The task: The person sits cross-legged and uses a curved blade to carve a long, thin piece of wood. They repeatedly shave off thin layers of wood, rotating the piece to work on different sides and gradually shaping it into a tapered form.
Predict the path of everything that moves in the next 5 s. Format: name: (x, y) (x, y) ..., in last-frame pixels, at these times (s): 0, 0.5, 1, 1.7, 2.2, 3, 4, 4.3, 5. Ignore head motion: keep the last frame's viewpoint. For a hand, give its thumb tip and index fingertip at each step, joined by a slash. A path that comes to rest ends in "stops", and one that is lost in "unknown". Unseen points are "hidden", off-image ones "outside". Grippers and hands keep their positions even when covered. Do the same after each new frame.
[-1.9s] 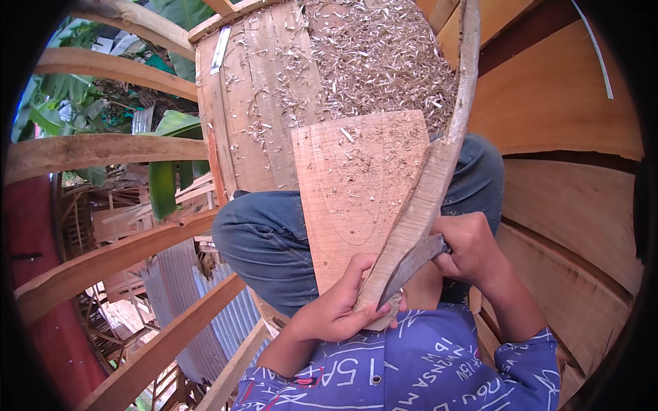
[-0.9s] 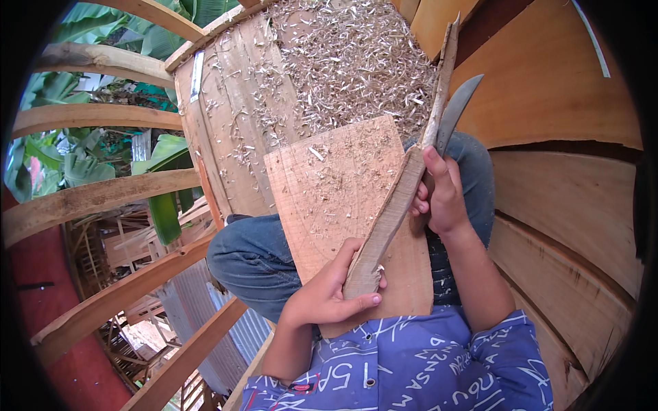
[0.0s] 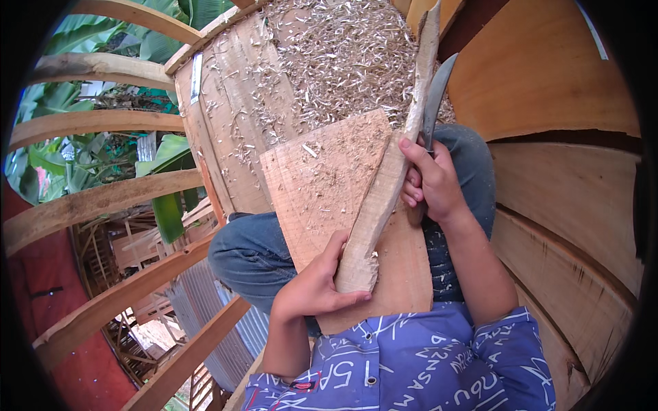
long tapered piece of wood: (396, 164) (395, 166) (379, 156) (376, 164) (371, 157) (372, 163) (367, 154) (362, 147) (355, 150)
curved carving knife: (430, 115) (430, 114) (391, 222) (376, 256) (370, 263) (371, 262) (361, 255) (366, 223) (379, 183)
left hand: (370, 299)/(360, 233) (373, 293)/(362, 231) (379, 285)/(357, 241) (370, 312)/(350, 257) (363, 315)/(348, 256) (367, 309)/(350, 256) (363, 305)/(347, 248) (362, 305)/(345, 250) (358, 301)/(338, 242)
right hand: (401, 141)/(406, 156) (400, 140)/(406, 155) (387, 238)/(411, 229) (373, 258)/(419, 236) (373, 245)/(408, 221) (376, 252)/(413, 228) (377, 226)/(404, 213) (381, 206)/(405, 198) (377, 219)/(394, 209)

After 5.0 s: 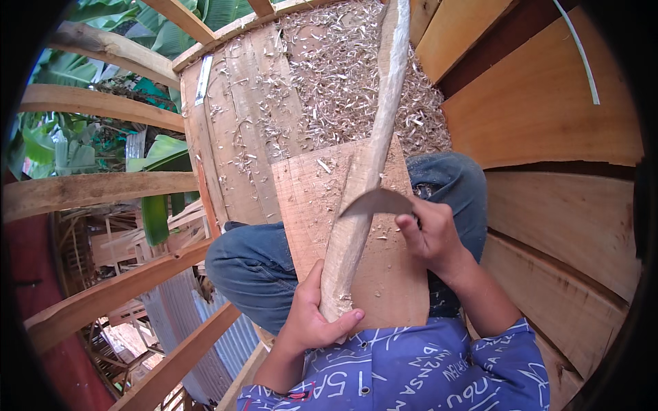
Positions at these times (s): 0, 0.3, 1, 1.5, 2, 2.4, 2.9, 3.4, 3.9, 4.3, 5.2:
long tapered piece of wood: (368, 170) (388, 180) (425, 190) (428, 184) (382, 174) (403, 202) (357, 185) (350, 202) (333, 197) (363, 208) (379, 205)
curved carving knife: (389, 201) (381, 244) (454, 191) (467, 216) (419, 241) (513, 117) (425, 220) (414, 227) (359, 214) (391, 200) (393, 216)
left hand: (364, 313)/(345, 256) (369, 323)/(355, 267) (377, 337)/(374, 259) (400, 305)/(381, 257) (393, 291)/(372, 247) (397, 303)/(375, 261) (382, 296)/(371, 249) (367, 297)/(373, 254) (355, 285)/(371, 258) (361, 305)/(378, 267) (364, 302)/(383, 270)
right hand: (386, 234)/(399, 227) (395, 231)/(408, 222) (396, 226)/(384, 217) (408, 242)/(422, 234) (419, 219)/(435, 233) (493, 131)/(501, 163) (413, 205)/(423, 217) (404, 212)/(418, 219) (381, 252)/(385, 239) (396, 243)/(409, 245) (401, 244)/(425, 252)

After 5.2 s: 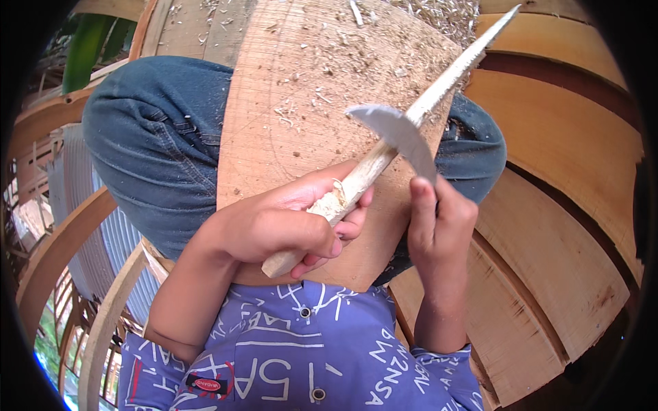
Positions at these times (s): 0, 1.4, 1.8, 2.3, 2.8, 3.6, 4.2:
long tapered piece of wood: (422, 109) (414, 112) (414, 111) (426, 117) (415, 110) (410, 117) (419, 109)
curved carving knife: (404, 136) (345, 148) (380, 138) (472, 112) (397, 143) (455, 112) (473, 114)
left hand: (332, 250)/(369, 205) (324, 246)/(362, 205) (337, 245)/(362, 211) (348, 257)/(375, 209) (342, 257)/(370, 208) (338, 240)/(372, 202) (340, 243)/(372, 203)
right hand: (403, 178)/(418, 204) (370, 188)/(398, 203) (383, 192)/(407, 203) (463, 154)/(454, 184) (412, 175)/(412, 186) (443, 160)/(439, 183) (461, 159)/(450, 191)

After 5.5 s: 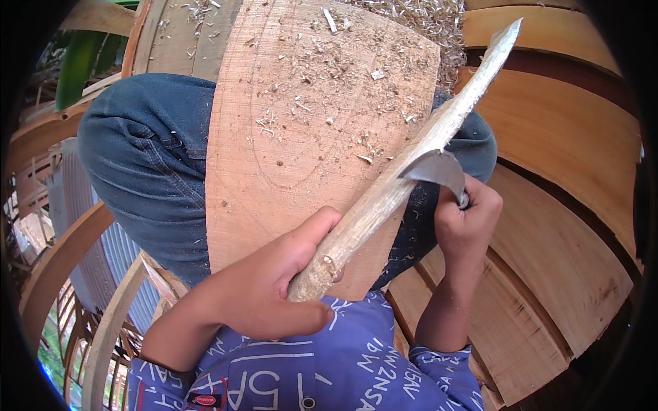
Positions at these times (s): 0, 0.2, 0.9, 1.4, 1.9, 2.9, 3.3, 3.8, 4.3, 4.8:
long tapered piece of wood: (432, 142) (423, 153) (414, 140) (391, 96) (310, 70) (314, 192) (317, 135) (386, 124) (394, 173) (375, 162)
curved carving knife: (442, 167) (373, 239) (455, 143) (440, 147) (487, 165) (534, 185) (537, 178) (355, 188) (493, 110) (376, 203)
left hand: (353, 313)/(358, 233) (355, 311)/(360, 227) (368, 306)/(355, 207) (409, 264)/(373, 176) (441, 206)/(380, 148) (200, 170)/(189, 133) (255, 230)/(221, 200) (306, 242)/(307, 227) (316, 299)/(316, 268) (306, 308)/(311, 253)
right hand: (435, 185)/(442, 203) (408, 212)/(416, 226) (447, 171)/(447, 191) (410, 190)/(390, 199) (452, 222)/(403, 176) (481, 230)/(461, 204) (487, 182)/(469, 176) (355, 216)/(405, 224) (475, 140)/(471, 173) (362, 229)/(424, 222)

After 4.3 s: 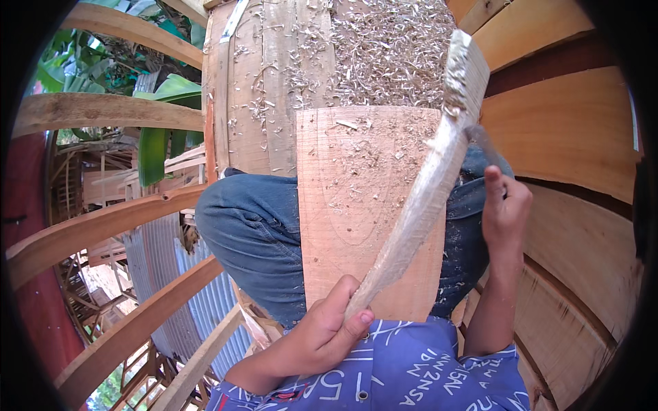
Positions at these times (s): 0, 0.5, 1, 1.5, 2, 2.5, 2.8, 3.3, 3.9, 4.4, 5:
long tapered piece of wood: (414, 224) (400, 220) (415, 233) (391, 206) (390, 209) (379, 219) (366, 207) (385, 206) (395, 233) (377, 212) (392, 223)
curved carving knife: (485, 147) (409, 246) (483, 156) (414, 220) (395, 239) (468, 136) (383, 238) (403, 206) (490, 106) (379, 230) (384, 250)
left hand: (370, 311)/(373, 294) (363, 317)/(369, 285) (364, 327)/(361, 325) (355, 319)/(351, 318) (355, 322)/(355, 316) (345, 324)/(347, 321) (337, 313)/(344, 312) (348, 311)/(353, 311) (346, 325)/(351, 326) (339, 315)/(343, 317) (347, 319)/(350, 321)
right hand: (470, 182)/(487, 203) (399, 265)/(452, 253) (488, 179)/(491, 203) (419, 226)/(456, 227) (393, 255)/(437, 247) (452, 169)/(465, 198) (391, 248)/(433, 240) (393, 227)/(444, 220) (479, 129)/(481, 176) (384, 240)/(427, 236) (398, 252)/(433, 245)

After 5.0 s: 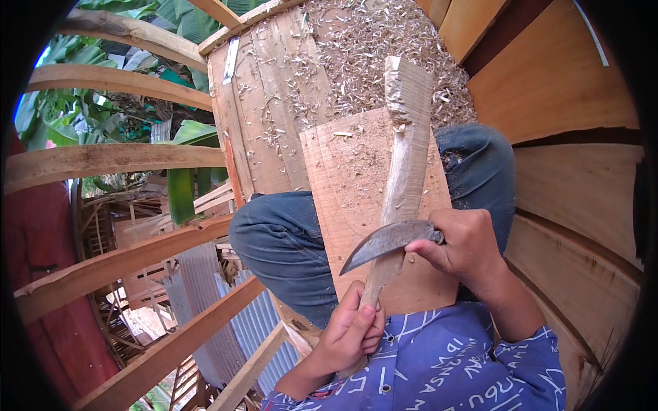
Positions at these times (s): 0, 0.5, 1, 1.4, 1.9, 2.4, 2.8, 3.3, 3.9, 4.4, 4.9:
long tapered piece of wood: (398, 209) (407, 208) (395, 204) (388, 193) (390, 198) (398, 203) (401, 206) (397, 202) (414, 201) (403, 194) (408, 193)
curved carving knife: (397, 235) (412, 207) (405, 222) (415, 193) (420, 189) (411, 193) (414, 189) (416, 168) (434, 168) (458, 196) (428, 214)
left hand: (371, 303)/(374, 306) (374, 298)/(382, 303) (371, 290)/(377, 295) (369, 281)/(376, 285) (373, 283)/(379, 287) (375, 282)/(382, 288) (375, 285)/(381, 287) (376, 284)/(382, 286) (386, 284)/(391, 283) (381, 275)/(390, 297) (393, 286)/(397, 291)
right hand: (407, 233)/(444, 224) (428, 205)/(454, 211) (424, 206)/(449, 211) (420, 210)/(450, 213) (422, 212)/(449, 211) (413, 216)/(447, 217) (410, 211)/(436, 212) (418, 200)/(447, 203) (412, 216)/(413, 211) (417, 232)/(435, 239) (437, 188)/(451, 204)

